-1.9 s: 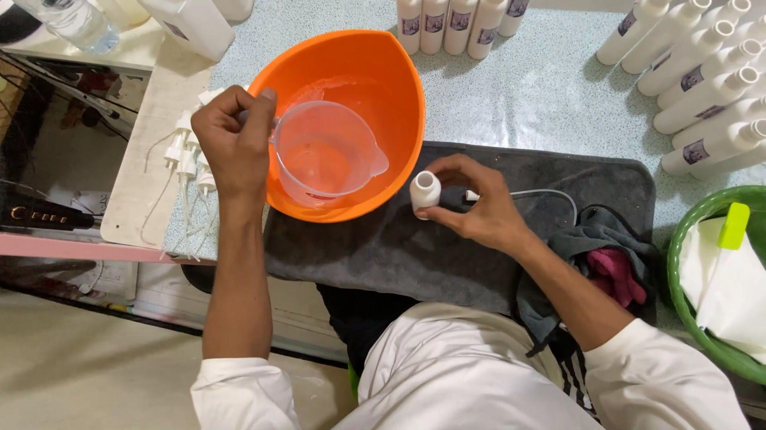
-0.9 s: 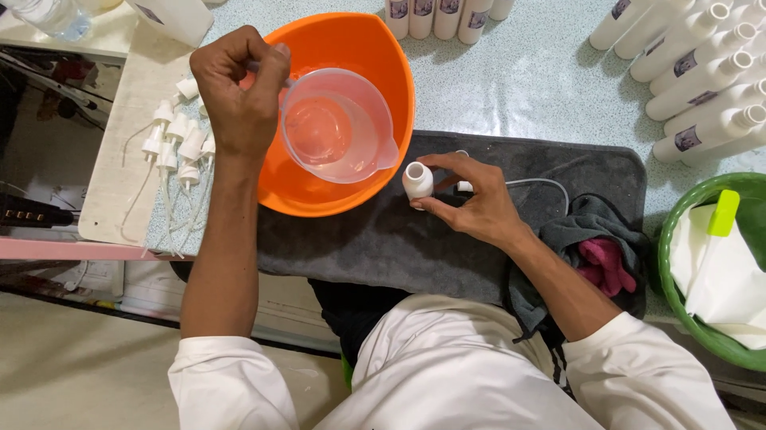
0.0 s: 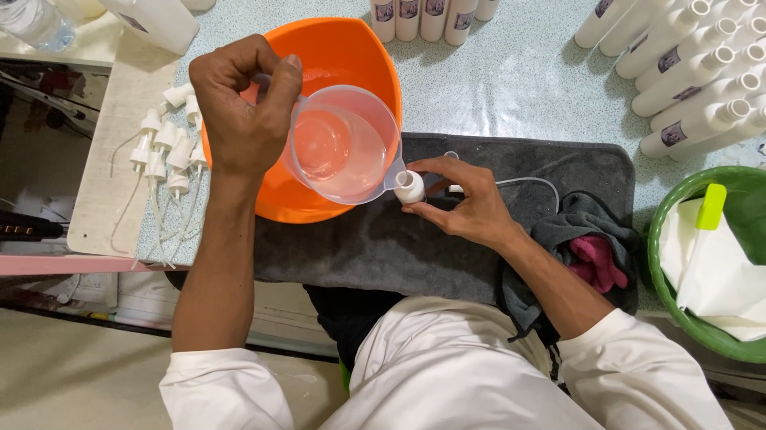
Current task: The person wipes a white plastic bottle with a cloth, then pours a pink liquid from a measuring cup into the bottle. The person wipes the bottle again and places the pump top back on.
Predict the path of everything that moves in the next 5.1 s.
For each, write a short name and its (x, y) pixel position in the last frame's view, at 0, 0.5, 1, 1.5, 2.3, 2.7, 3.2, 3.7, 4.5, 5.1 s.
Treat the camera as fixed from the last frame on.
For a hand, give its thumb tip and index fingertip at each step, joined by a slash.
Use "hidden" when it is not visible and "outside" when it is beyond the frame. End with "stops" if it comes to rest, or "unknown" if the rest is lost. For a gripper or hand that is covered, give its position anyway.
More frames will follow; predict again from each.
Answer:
left hand: (291, 57)/(283, 101) (298, 56)/(280, 101) (305, 56)/(280, 101) stops

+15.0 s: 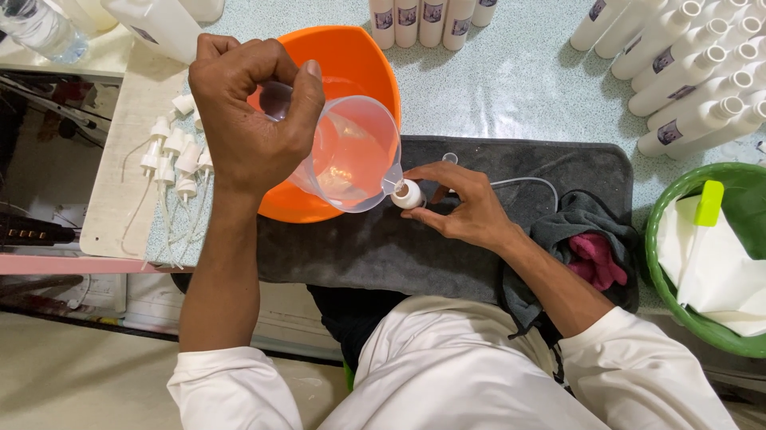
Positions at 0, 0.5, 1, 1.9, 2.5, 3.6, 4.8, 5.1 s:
clear plastic measuring cup: (347, 153) (348, 153) (350, 154) (340, 151) (311, 142) (294, 143) (335, 159) (335, 159)
white plastic bottle: (406, 195) (406, 195) (406, 195) (406, 199) (399, 177) (397, 145) (492, 208) (488, 204)
left hand: (307, 69)/(285, 111) (308, 69)/(286, 111) (312, 69)/(289, 113) (283, 72)/(282, 114) (269, 134)/(254, 145) (239, 170)/(246, 165) (303, 272)/(244, 271) (473, 284)/(472, 281)
right hand: (403, 214)/(404, 178) (403, 214)/(404, 179) (403, 215)/(404, 178) (399, 216)/(408, 179) (387, 198)/(391, 146) (387, 163)/(385, 114) (490, 220)/(497, 188) (484, 220)/(511, 166)

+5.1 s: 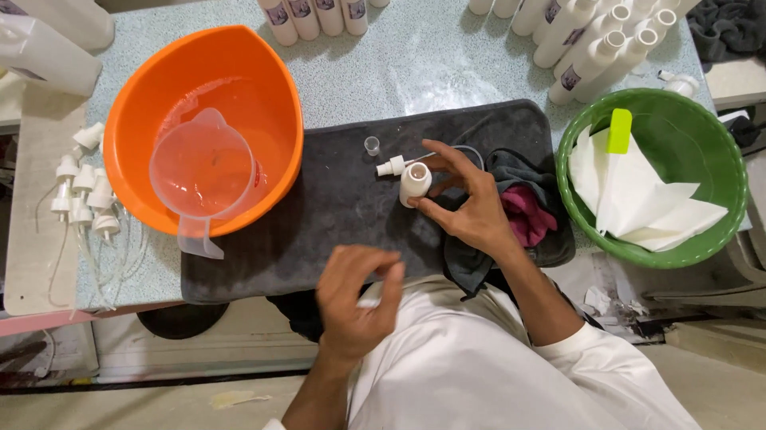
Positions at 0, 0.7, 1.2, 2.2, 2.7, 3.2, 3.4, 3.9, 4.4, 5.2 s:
white plastic bottle: (415, 184) (416, 187) (416, 187) (416, 187) (415, 188) (425, 200) (413, 205) (409, 211) (410, 212) (442, 225)
gray and pink cloth: (512, 209) (501, 208) (503, 217) (543, 250) (527, 244) (528, 220) (522, 216) (506, 216) (512, 218) (465, 214)
left hand: (399, 266)/(399, 264) (475, 281)/(473, 261) (469, 252)/(474, 244) (433, 211)/(393, 163) (435, 200)/(397, 164) (441, 210)/(428, 185) (428, 218)/(419, 195) (431, 211)/(419, 202) (429, 213)/(419, 204) (448, 218)/(451, 223)
right hand: (411, 201)/(423, 143) (498, 243)/(475, 234) (499, 245)/(497, 228) (590, 229)/(619, 235) (541, 227)/(545, 237) (515, 193)/(519, 197) (511, 193)/(516, 194) (492, 203)/(494, 198) (497, 222)/(494, 207) (456, 217)/(458, 219)

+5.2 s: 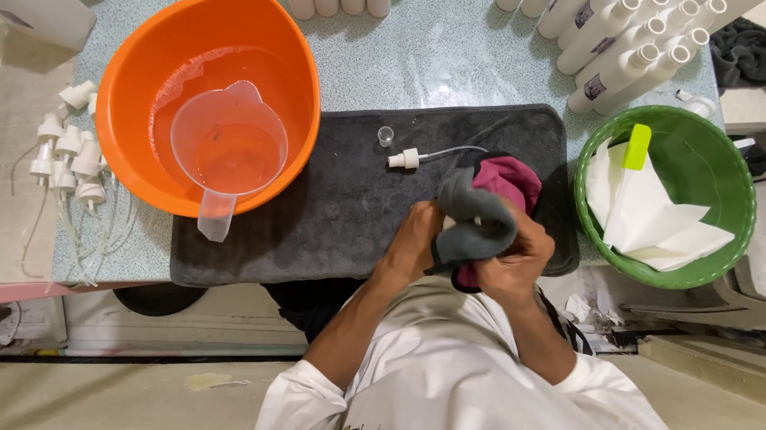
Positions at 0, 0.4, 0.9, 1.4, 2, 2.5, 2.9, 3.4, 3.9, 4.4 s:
white plastic bottle: (450, 223) (452, 248) (449, 253) (445, 212) (386, 203) (365, 190) (373, 196) (373, 198) stops
gray and pink cloth: (481, 215) (477, 230) (473, 232) (517, 203) (493, 205) (467, 224) stops
white pump top with tube: (406, 159) (406, 159) (406, 159) (406, 159) (406, 159) (406, 159) (406, 161) (475, 100) (535, 136) (523, 188)
left hand: (459, 217)/(460, 223) (463, 234)/(446, 223) (456, 225)/(442, 220) (468, 224)/(461, 220) (416, 199)/(398, 203) (400, 180)/(387, 181) (401, 185)/(390, 182) (404, 191)/(390, 192) stops
right hand: (473, 218)/(474, 219) (473, 254)/(475, 226) (463, 241)/(460, 220) (551, 189)/(538, 226) (507, 228)/(506, 204) (425, 174)/(417, 143) (416, 174)/(410, 152) (463, 117)/(485, 76) (515, 159)/(545, 106) (509, 206)/(537, 167)

